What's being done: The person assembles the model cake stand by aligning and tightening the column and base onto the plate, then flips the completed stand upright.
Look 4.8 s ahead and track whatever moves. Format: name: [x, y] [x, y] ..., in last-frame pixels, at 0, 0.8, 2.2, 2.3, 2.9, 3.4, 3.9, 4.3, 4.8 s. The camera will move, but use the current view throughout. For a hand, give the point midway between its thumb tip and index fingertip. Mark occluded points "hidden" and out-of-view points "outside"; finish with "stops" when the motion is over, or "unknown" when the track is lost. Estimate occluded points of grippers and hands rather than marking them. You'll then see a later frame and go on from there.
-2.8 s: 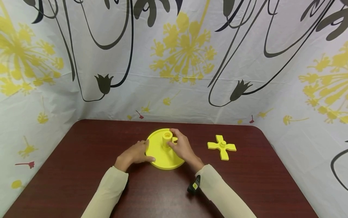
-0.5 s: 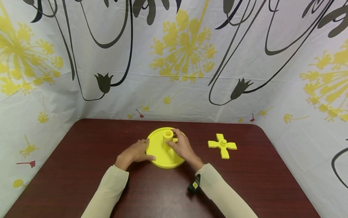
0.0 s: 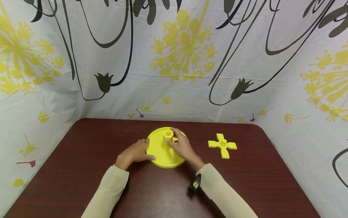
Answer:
right hand: [172, 135] [172, 135] [171, 134] [172, 134] [172, 135] [196, 135] [227, 134] [234, 143] [232, 147]

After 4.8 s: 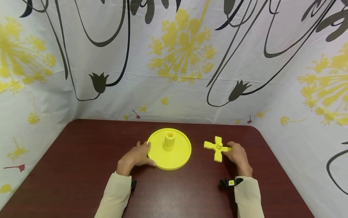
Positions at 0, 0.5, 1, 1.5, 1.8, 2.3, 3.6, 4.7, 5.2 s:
yellow cross-shaped base: [218, 148] [216, 141] [216, 139] [213, 139] [211, 139] [192, 132] [170, 133] stops
right hand: [229, 149] [226, 139] [223, 133] [215, 136] [213, 135] [196, 132] [179, 128] [184, 134] [184, 136]

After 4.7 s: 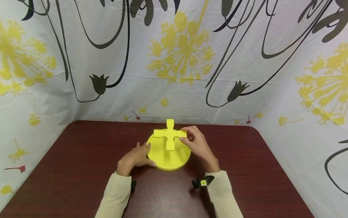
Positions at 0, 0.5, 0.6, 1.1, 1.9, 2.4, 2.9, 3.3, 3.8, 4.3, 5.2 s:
right hand: [183, 134] [184, 137] [183, 138] [180, 142] [182, 129] [183, 129] [184, 130] [181, 135] stops

